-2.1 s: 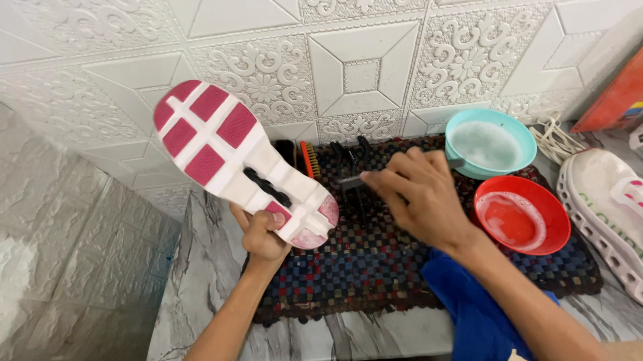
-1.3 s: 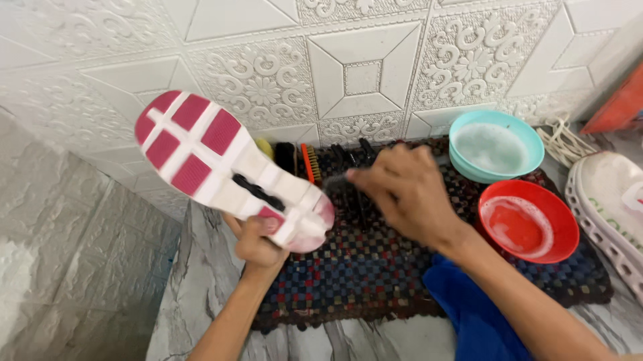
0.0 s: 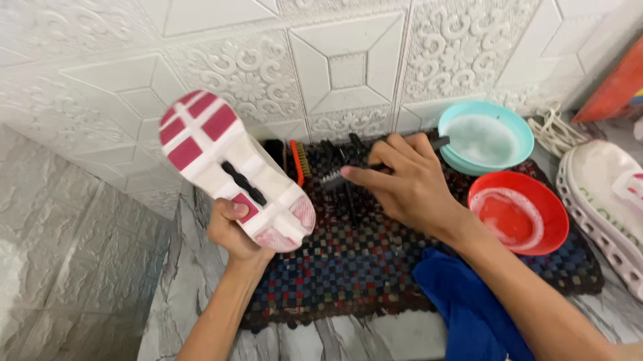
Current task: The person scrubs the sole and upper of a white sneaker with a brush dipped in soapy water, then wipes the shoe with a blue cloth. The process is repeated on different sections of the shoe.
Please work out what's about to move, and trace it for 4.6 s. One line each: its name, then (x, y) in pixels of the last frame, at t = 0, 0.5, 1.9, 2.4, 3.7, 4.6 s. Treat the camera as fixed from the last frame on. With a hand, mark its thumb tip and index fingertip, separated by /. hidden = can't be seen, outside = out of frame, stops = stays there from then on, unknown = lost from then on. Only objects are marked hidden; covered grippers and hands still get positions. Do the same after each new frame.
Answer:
white sneaker with pink sole pads: (235, 172) (239, 169) (244, 169) (245, 170) (206, 175) (184, 169)
small black scrubbing brush: (384, 162) (369, 184) (355, 214) (379, 172) (350, 187) (343, 219)
left hand: (231, 217)/(246, 172) (243, 215)/(254, 167) (248, 213)/(251, 167) (249, 210)/(253, 165) (262, 222)/(216, 191) (222, 218)/(194, 193)
right hand: (362, 176)/(346, 185) (361, 185)/(347, 197) (348, 226)/(334, 233) (366, 188)/(346, 193) (337, 191)/(328, 203) (336, 224)/(317, 226)

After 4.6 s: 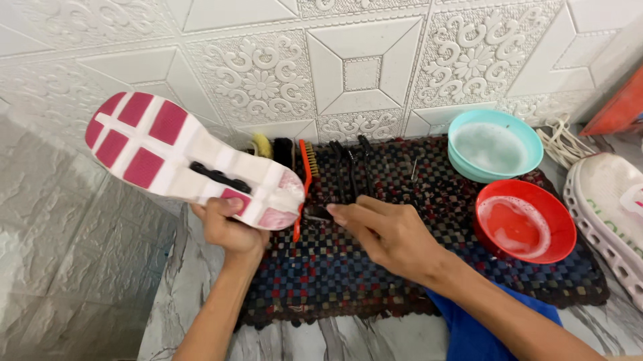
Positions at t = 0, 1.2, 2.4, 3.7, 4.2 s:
white sneaker with pink sole pads: (195, 162) (211, 156) (254, 154) (274, 163) (232, 165)
small black scrubbing brush: (357, 218) (328, 229) (386, 162) (368, 174) (368, 174)
blue cloth: (482, 326) (482, 326) (482, 326) (451, 303) (305, 246)
left hand: (231, 213)/(203, 187) (238, 207)/(217, 167) (260, 202)/(263, 161) (282, 211)/(276, 165) (259, 211)/(257, 183)
right hand: (347, 223)/(328, 224) (347, 238)/(323, 241) (407, 175)/(396, 163) (466, 306)/(459, 274) (306, 228)/(327, 215)

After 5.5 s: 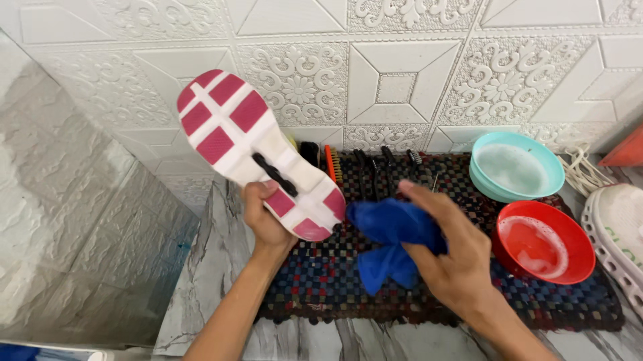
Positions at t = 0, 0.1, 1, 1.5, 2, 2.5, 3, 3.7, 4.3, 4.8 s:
white sneaker with pink sole pads: (257, 156) (268, 160) (271, 161) (266, 158) (274, 156) (264, 156) (270, 159) (263, 156) (289, 148) (341, 163)
blue cloth: (394, 239) (354, 237) (387, 235) (385, 240) (384, 241) (380, 240) (391, 249) (369, 202) (511, 288) (492, 303)
left hand: (271, 190)/(264, 181) (284, 197)/(279, 194) (287, 195)/(280, 194) (277, 189)/(267, 205) (283, 190)/(273, 197) (285, 195)/(273, 200) (296, 202)/(287, 189) (275, 197)/(270, 205) (304, 172)/(293, 151) (345, 180)/(344, 176)
right hand: (408, 238)/(409, 194) (391, 251)/(356, 199) (393, 223)/(394, 197) (396, 238)/(386, 214) (397, 241)/(380, 209) (388, 234)/(382, 205) (408, 215)/(414, 190) (358, 266)/(332, 226) (523, 250)/(494, 230) (348, 258)/(365, 162)

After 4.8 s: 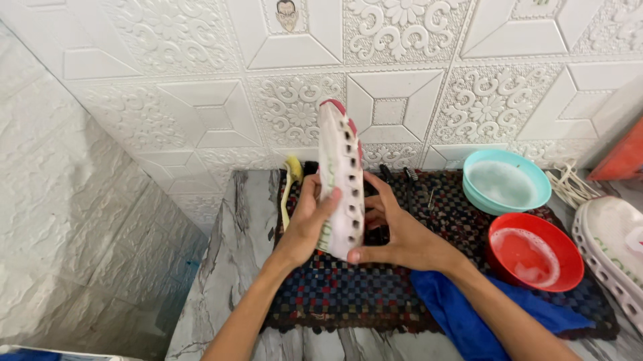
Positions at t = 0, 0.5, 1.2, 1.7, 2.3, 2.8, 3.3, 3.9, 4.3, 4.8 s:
white sneaker with pink sole pads: (341, 180) (371, 191) (373, 205) (379, 201) (371, 201) (352, 184) (341, 175) (353, 181) (382, 187) (373, 193)
small black scrubbing brush: (411, 191) (411, 191) (411, 191) (411, 191) (411, 191) (412, 188) (413, 187) (474, 164) (425, 174) (448, 171)
left hand: (343, 194)/(343, 192) (344, 228)/(363, 192) (359, 231)/(351, 212) (303, 175)/(305, 170) (361, 227)/(378, 247) (351, 187)/(358, 180) (351, 202)/(345, 182) (365, 195)/(359, 171) (383, 186)/(391, 183) (381, 180)/(382, 191)
right hand: (347, 268)/(363, 180) (378, 229)/(377, 185) (387, 209)/(361, 203) (406, 191)/(371, 197) (362, 241)/(370, 205) (448, 175)/(427, 165) (416, 205)/(425, 207) (466, 171)/(467, 180) (391, 217)/(394, 193) (416, 194)/(433, 192)

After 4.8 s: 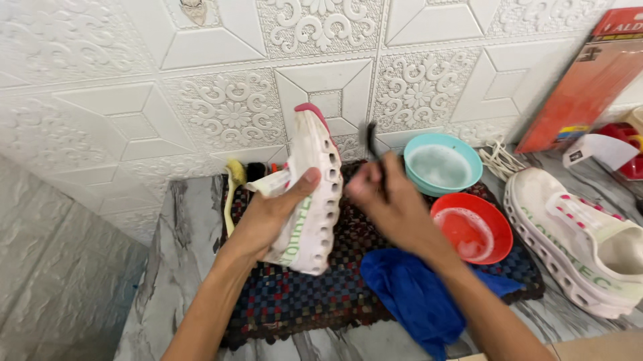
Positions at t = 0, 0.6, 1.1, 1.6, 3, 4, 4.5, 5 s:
white sneaker with pink sole pads: (306, 193) (285, 197) (291, 202) (290, 205) (294, 215) (293, 213) (296, 214) (292, 211)
small black scrubbing brush: (379, 162) (483, 161) (503, 217) (443, 184) (388, 129) (385, 124) (386, 121) (382, 128)
left hand: (310, 180)/(317, 189) (290, 179)/(295, 175) (302, 189)/(303, 174) (307, 197)/(310, 190) (319, 224)/(266, 225) (318, 222)/(277, 228) (320, 219)/(276, 224) (316, 205)/(292, 218)
right hand: (349, 189)/(369, 184) (485, 169)/(487, 162) (510, 232)/(504, 214) (460, 192)/(446, 182) (365, 160)/(378, 149) (360, 149)/(382, 143) (360, 143)/(384, 138) (351, 153)/(367, 144)

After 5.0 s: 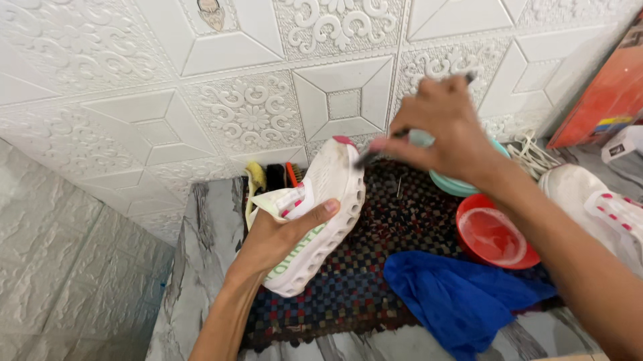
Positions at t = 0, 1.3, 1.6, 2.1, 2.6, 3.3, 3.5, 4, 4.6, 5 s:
small black scrubbing brush: (407, 128) (489, 137) (498, 167) (535, 220) (561, 213) (409, 152) (402, 160) (404, 156) (401, 150) (387, 169)
left hand: (339, 210)/(315, 223) (326, 206)/(326, 187) (329, 209)/(329, 194) (325, 205)/(325, 189) (326, 209)/(326, 192) (333, 218)/(333, 214) (332, 219)/(333, 210) (331, 220)/(331, 214) (336, 208)/(329, 215) (339, 207)/(329, 216)
right hand: (374, 155)/(392, 145) (513, 147)/(498, 144) (502, 177)/(487, 169) (549, 233)/(544, 215) (578, 232)/(578, 216) (390, 174)/(400, 164) (387, 187)/(397, 176) (380, 181)/(396, 168) (377, 168)/(390, 157) (358, 187)/(392, 176)

